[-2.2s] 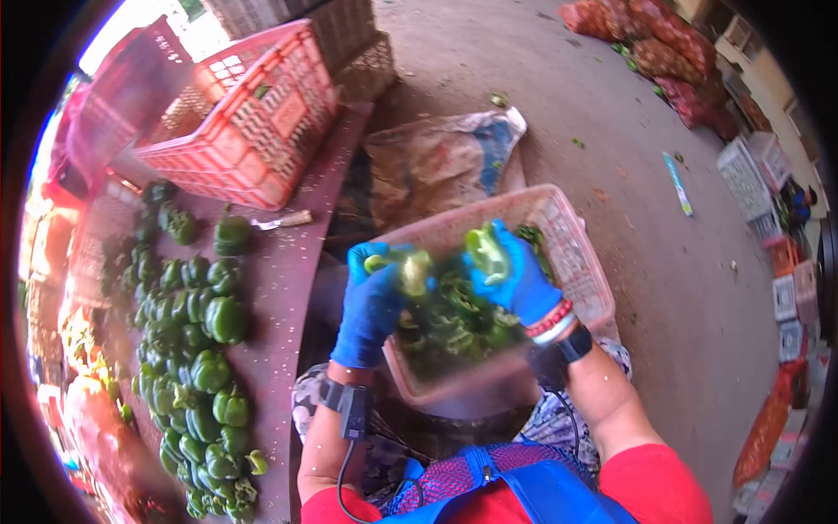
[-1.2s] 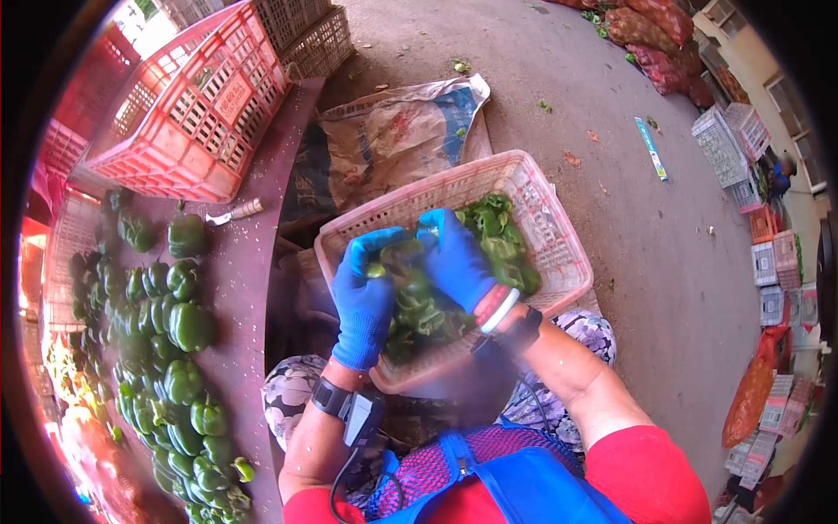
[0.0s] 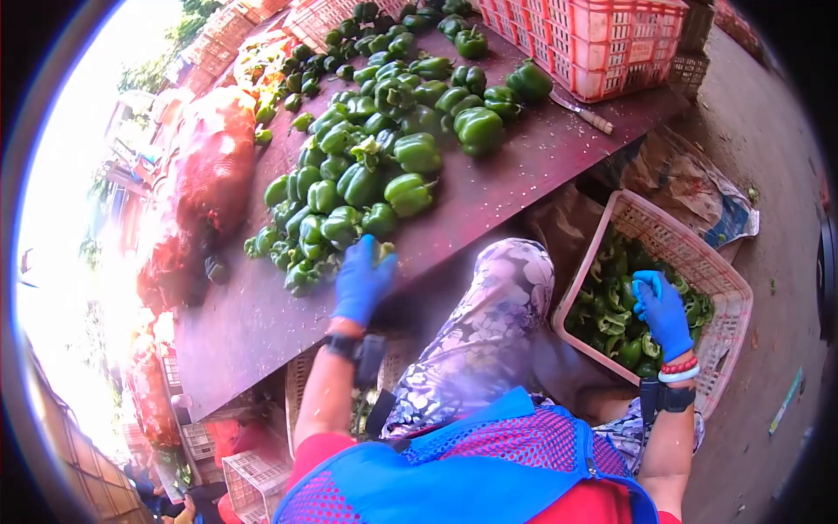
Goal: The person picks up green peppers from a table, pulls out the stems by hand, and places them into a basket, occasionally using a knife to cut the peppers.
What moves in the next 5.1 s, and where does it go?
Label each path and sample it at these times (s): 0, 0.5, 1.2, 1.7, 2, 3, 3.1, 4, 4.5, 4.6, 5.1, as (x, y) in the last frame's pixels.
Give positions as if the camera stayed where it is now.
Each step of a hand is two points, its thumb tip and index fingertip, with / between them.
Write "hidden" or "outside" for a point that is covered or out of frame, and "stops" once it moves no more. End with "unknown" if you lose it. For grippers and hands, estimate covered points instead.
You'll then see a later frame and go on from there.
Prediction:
green bell pepper: (302, 278) (302, 278) (302, 278) (299, 266) (300, 276) (674, 271) (680, 275) (682, 258) (680, 263) (689, 266) (688, 264)
left hand: (388, 257)/(370, 246) (381, 246)/(361, 237) (380, 248)/(389, 226) (311, 262)/(281, 258) (296, 275)/(292, 268) (656, 290)/(666, 263) (662, 295)/(672, 265) (659, 264)/(671, 231) (678, 272)/(675, 258) (680, 263)/(677, 254) (672, 270)/(676, 261)
right hand: (641, 281)/(638, 277) (718, 279)/(713, 271) (680, 274)/(677, 265) (721, 281)/(715, 271) (704, 269)/(699, 259) (679, 268)/(675, 260) (684, 264)/(677, 260) (663, 283)/(699, 252) (679, 283)/(694, 265) (682, 278)/(704, 256) (698, 263)/(703, 255)

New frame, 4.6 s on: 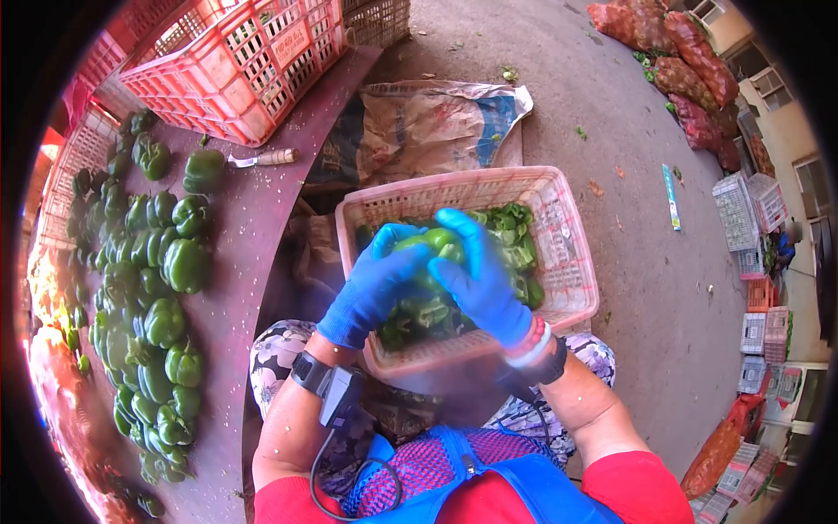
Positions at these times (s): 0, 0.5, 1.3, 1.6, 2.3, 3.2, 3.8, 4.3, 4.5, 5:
green bell pepper: (429, 252) (438, 238) (457, 275) (448, 265) (432, 246) (426, 234) (444, 252) (424, 253) (344, 254) hidden
left hand: (422, 249)/(420, 234) (429, 250)/(429, 236) (437, 283)/(460, 237) (436, 282)/(431, 260) (425, 242)/(414, 240) (404, 217)/(422, 220) (449, 272)/(452, 235) (427, 244)/(429, 238) (369, 256)/(373, 228) (206, 437)/(175, 426)
right hand: (433, 266)/(446, 220) (449, 226)/(453, 209) (464, 229)/(438, 251) (434, 266)/(431, 256) (427, 273)/(439, 248) (458, 267)/(464, 247) (448, 265)/(445, 252) (435, 270)/(440, 261) (478, 271)/(471, 258) (437, 334)/(425, 304)

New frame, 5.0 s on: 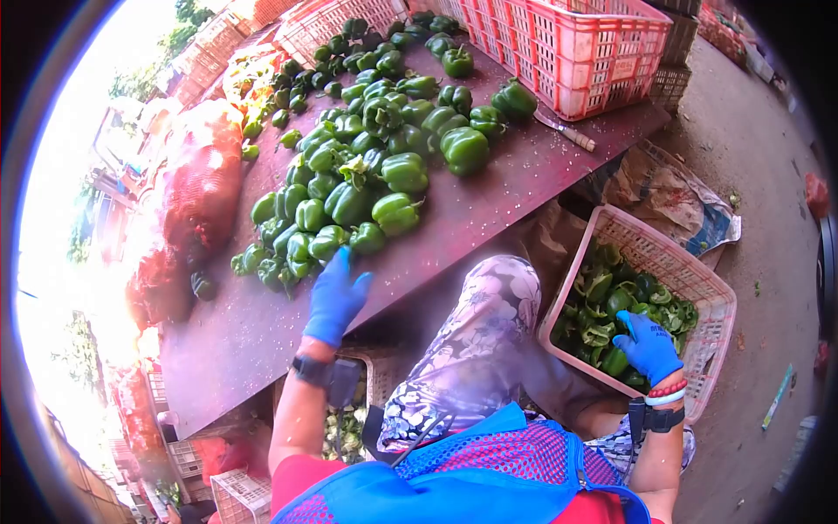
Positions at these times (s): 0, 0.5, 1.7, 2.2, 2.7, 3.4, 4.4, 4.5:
small round green pepper: (367, 238) hidden (659, 278) (639, 281) (619, 249) hidden hidden hidden
lobed green bell pepper: (395, 212) (416, 218) (425, 220) (425, 220) (425, 220) (425, 220) (408, 206) (427, 208)
left hand: (367, 275)/(347, 245) (406, 235)/(421, 219) (648, 282)/(647, 268) (640, 295)/(634, 287) (631, 238)/(636, 240) (647, 292)/(661, 266) (409, 219)/(402, 190) (427, 196)/(427, 187)
right hand: (620, 341)/(624, 315) (606, 326)/(613, 287) (686, 274)/(677, 270) (674, 272)/(649, 268) (649, 293)/(659, 282) (650, 279)/(651, 279) (625, 307)/(628, 293) (619, 302)/(625, 281)

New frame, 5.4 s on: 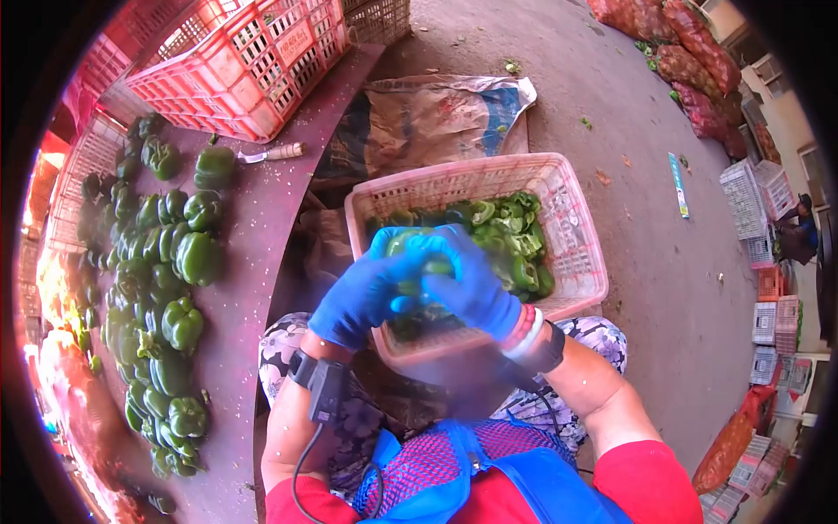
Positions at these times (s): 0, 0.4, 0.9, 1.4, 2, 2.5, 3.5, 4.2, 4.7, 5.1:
lobed green bell pepper: (419, 259) (472, 235) (431, 252) (431, 255) (257, 314) hidden hidden hidden hidden hidden
green bell pepper: (187, 417) (187, 417) (187, 417) (187, 417) (187, 417) (185, 410) (454, 211) (436, 236) (429, 253) (423, 236)
left hand: (420, 252)/(421, 234) (396, 285)/(411, 267) (429, 258)/(409, 245) (418, 252)/(421, 241) (246, 309)/(265, 287) (184, 407)/(167, 414) (469, 258)/(463, 216) (442, 232)/(432, 217) (425, 237)/(434, 231) (426, 228)/(418, 224)
right hand: (429, 277)/(422, 245) (499, 225)/(467, 208) (425, 259)/(432, 232) (455, 226)/(419, 251) (444, 304)/(442, 265) (440, 324)/(430, 290) (468, 208)/(460, 190) (432, 278)/(440, 234) (426, 290)/(439, 255) (435, 266)/(442, 247)

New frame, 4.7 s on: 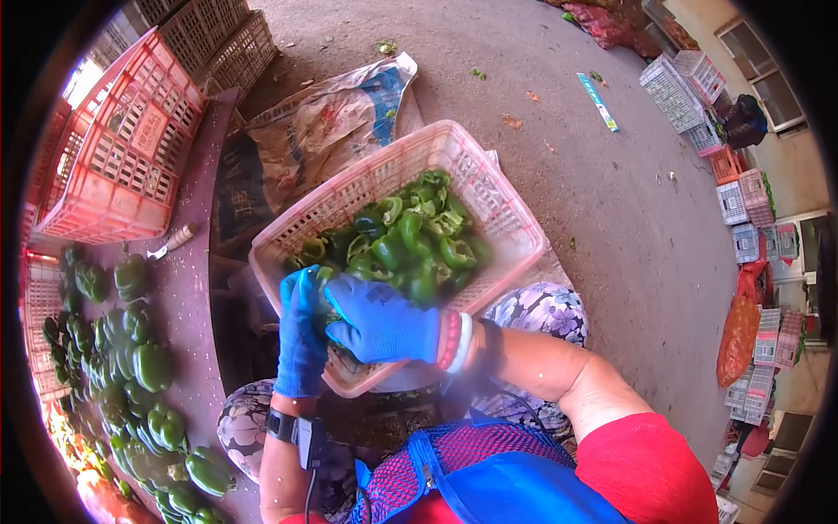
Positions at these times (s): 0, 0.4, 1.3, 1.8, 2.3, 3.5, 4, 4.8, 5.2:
green bell pepper: (325, 291) (321, 270) hidden hidden hidden hidden hidden hidden hidden
large green bell pepper: (209, 472) (209, 472) (209, 472) (190, 458) (300, 297) (298, 276) (333, 273) (343, 297) (322, 276)
left hand: (307, 282)/(319, 269) (315, 266)/(310, 262) (229, 468)/(217, 449) (194, 450)/(175, 456) (308, 340)/(263, 281) (255, 289)/(284, 233) (324, 271)/(332, 240) (334, 298)/(344, 272) (327, 280)/(322, 256)
right hand: (330, 333)/(329, 293) (340, 297)/(339, 276) (345, 235)/(337, 222) (327, 298)/(321, 283) (301, 341)/(280, 265) (415, 180)/(420, 165) (338, 286)/(347, 252) (349, 295)/(359, 277) (399, 190)/(395, 195)

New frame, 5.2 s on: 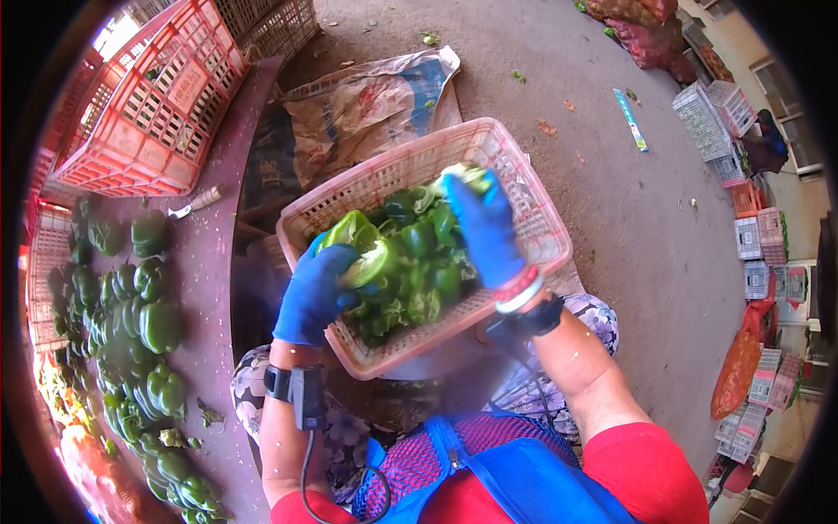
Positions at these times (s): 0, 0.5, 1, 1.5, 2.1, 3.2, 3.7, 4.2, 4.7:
large green bell pepper: (357, 253) (392, 228) (380, 244) (370, 251) (373, 223) hidden hidden hidden hidden
left hand: (365, 258)/(360, 233) (385, 240)/(393, 218) (355, 240)/(368, 225) (374, 260)/(369, 243) (360, 243)/(382, 237) (230, 458)/(213, 448) (223, 399)/(204, 392) (218, 398)/(206, 397) (220, 392)/(202, 388)
right hand: (452, 177)/(444, 183) (419, 207)/(408, 235) (383, 253)/(369, 229) (378, 236)/(386, 230) (388, 238)/(388, 208) (414, 263)/(404, 248) (365, 299)/(345, 262) (372, 275)/(352, 245) (460, 190)/(460, 166)

